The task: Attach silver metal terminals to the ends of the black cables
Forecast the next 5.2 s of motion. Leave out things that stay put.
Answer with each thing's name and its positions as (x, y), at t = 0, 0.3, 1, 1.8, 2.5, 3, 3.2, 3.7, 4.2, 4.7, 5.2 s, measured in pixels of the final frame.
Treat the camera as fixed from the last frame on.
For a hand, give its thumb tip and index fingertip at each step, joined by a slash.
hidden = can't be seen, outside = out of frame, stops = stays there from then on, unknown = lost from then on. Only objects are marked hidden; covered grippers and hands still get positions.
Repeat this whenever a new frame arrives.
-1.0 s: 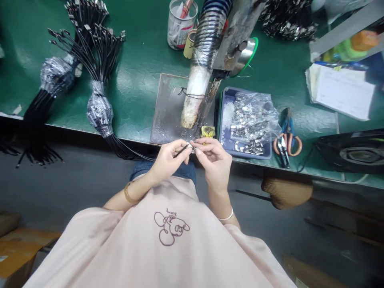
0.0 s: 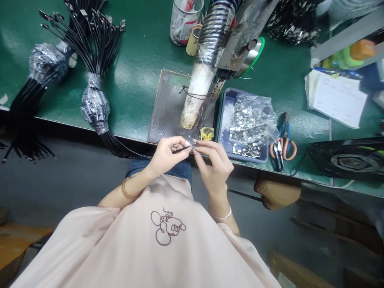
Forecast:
thin black cable: (179, 150) (180, 151) (177, 146) (179, 140) (179, 141) (179, 142) (180, 143) (180, 142) (180, 146) (178, 151) (177, 159)
small silver metal terminal: (193, 144) (194, 144) (194, 143) (195, 138) (194, 139) (194, 139) (195, 140) (195, 138) (196, 142) (194, 148) (196, 162)
left hand: (195, 150)/(188, 152) (195, 151)/(190, 154) (196, 146)/(191, 147) (195, 140)/(192, 143) (192, 142)/(191, 144) (191, 141)/(189, 144) (193, 142)/(190, 147) (192, 142)/(192, 144) (195, 146)/(191, 147) (192, 153)/(191, 154) (195, 163)/(194, 166)
right hand: (195, 149)/(191, 150) (195, 150)/(193, 151) (198, 150)/(197, 151) (198, 144)/(196, 147) (197, 143)/(196, 147) (197, 144)/(197, 149) (197, 144)/(197, 148) (197, 142)/(196, 146) (200, 143)/(199, 146) (197, 150)/(198, 153) (229, 140)/(227, 146)

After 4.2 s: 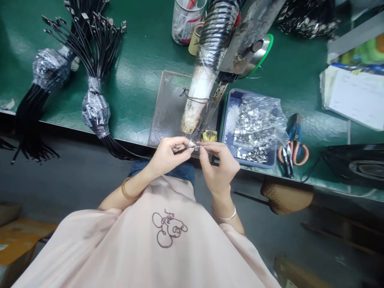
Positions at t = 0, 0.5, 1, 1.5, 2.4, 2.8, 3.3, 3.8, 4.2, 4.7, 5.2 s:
thin black cable: (181, 150) (178, 155) (178, 164) (178, 155) (182, 157) (181, 157) (181, 158) (181, 158) (178, 152) (180, 145) (180, 148)
small silver metal terminal: (197, 146) (195, 153) (197, 167) hidden hidden hidden hidden hidden hidden hidden hidden
small silver metal terminal: hidden hidden hidden (234, 140) (200, 148) (200, 151) (197, 152) (197, 152) (194, 150) (195, 144) (195, 146)
left hand: (196, 151)/(192, 152) (192, 158)/(192, 159) (195, 169)/(195, 171) (194, 157)/(191, 157) (189, 156)/(186, 158) (188, 157)/(186, 160) (188, 157)/(185, 161) (188, 157)/(184, 161) (194, 152)/(191, 156) (197, 145)/(192, 149) (195, 147)/(190, 152)
right hand: (201, 148)/(200, 151) (199, 155)/(199, 158) (232, 145)/(230, 150) (234, 141)/(237, 147) (200, 151)/(201, 151) (201, 152)/(202, 152) (200, 153)/(199, 155) (199, 153)/(198, 155) (230, 154)/(231, 148) (199, 149)/(196, 152) (198, 152)/(195, 156)

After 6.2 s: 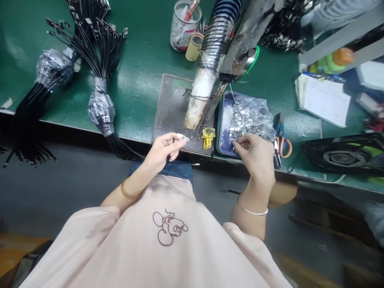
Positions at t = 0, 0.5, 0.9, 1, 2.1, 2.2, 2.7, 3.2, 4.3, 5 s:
thin black cable: (173, 145) (178, 146) (184, 148) (185, 150) (184, 151) (184, 150) (183, 145) (184, 143) stops
small silver metal terminal: hidden (245, 146) (204, 143) (202, 146) (201, 151) (200, 150) (198, 145) (199, 142) stops
left hand: (190, 140)/(183, 143) (198, 146)/(192, 145) (204, 150)/(197, 151) (204, 151)/(196, 154) (207, 147)/(194, 157) (207, 147)/(194, 155) (200, 145)/(195, 147) (204, 140)/(195, 145) (197, 138)/(196, 141) (195, 140)/(196, 144)
right hand: (233, 143)/(236, 146) (245, 143)/(251, 147) (207, 145)/(205, 147) (208, 144)/(205, 147) (209, 149)/(205, 149) (214, 148)/(210, 148) (204, 148)/(203, 149) (202, 146)/(200, 150) (203, 143)/(203, 147) (201, 144)/(202, 148)

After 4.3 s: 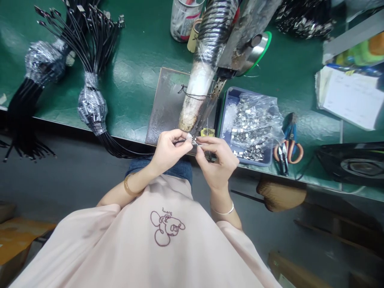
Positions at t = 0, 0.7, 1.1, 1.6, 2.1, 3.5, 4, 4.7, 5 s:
thin black cable: (179, 142) (178, 144) (178, 144) (179, 146) (175, 152) (178, 151) (175, 154) (173, 153) (178, 153)
small silver metal terminal: (194, 142) (193, 142) (194, 142) (194, 144) (193, 149) (196, 147) (195, 154) hidden hidden
small silver metal terminal: hidden hidden hidden hidden hidden hidden hidden (240, 142) (198, 147)
left hand: (192, 141)/(191, 143) (189, 142)/(191, 146) (189, 141)/(192, 146) (191, 146)/(191, 150) (195, 152)/(190, 156) (189, 149)/(188, 155) (191, 158)/(190, 155) (189, 153)/(184, 159) (188, 151)/(186, 157)
right hand: (198, 146)/(197, 151) (196, 146)/(196, 151) (196, 146)/(195, 150) (198, 146)/(196, 149) (197, 147)/(196, 151) (202, 152)/(203, 150) (232, 146)/(229, 152) (237, 142)/(240, 145) (201, 149)/(199, 152)

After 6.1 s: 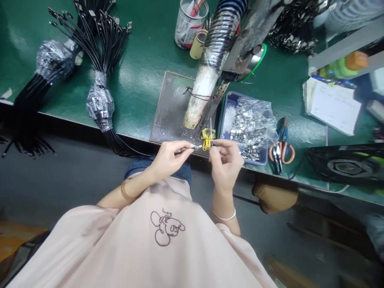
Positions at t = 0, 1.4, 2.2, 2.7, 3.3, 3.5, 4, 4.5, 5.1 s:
thin black cable: (181, 151) (180, 144) (180, 145) (181, 141) (182, 146) (182, 159) (179, 146) (181, 143) hidden
small silver metal terminal: (199, 147) (198, 145) (196, 143) (197, 138) (197, 144) (194, 160) (195, 144) (196, 140) hidden
left hand: (194, 150)/(194, 153) (200, 147)/(194, 151) (198, 146)/(193, 147) (197, 140)/(193, 142) (197, 147)/(192, 149) (198, 161)/(191, 163) (195, 146)/(192, 148) (194, 140)/(192, 144) (192, 160)/(189, 162)
right hand: (210, 144)/(212, 146) (203, 146)/(200, 146) (197, 147)/(196, 150) (198, 143)/(198, 146) (200, 149)/(200, 152) (202, 151)/(203, 153) (199, 150)/(198, 152) (199, 146)/(199, 148) (204, 154)/(206, 152)

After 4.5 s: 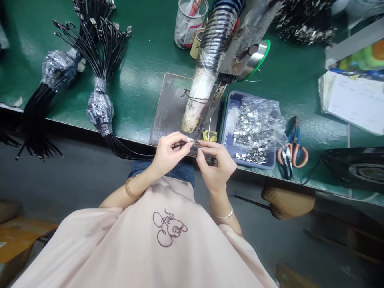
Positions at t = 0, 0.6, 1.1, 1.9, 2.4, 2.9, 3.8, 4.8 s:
plastic-wrapped black cable bundle: (100, 109) (100, 109) (59, 78) outside (56, 65) (52, 49) (63, 78) (61, 79)
plastic-wrapped black cable bundle: (59, 70) (59, 70) (59, 70) (59, 70) (59, 70) (59, 70) (80, 96) (85, 97)
left hand: (193, 143)/(192, 147) (191, 164)/(188, 166) unknown
right hand: (198, 149)/(198, 152) (204, 158)/(205, 156) (188, 178)/(182, 179) (154, 177)/(156, 182) (147, 176)/(151, 183) (143, 174)/(147, 179) (70, 67)/(102, 65) (139, 180)/(142, 173)

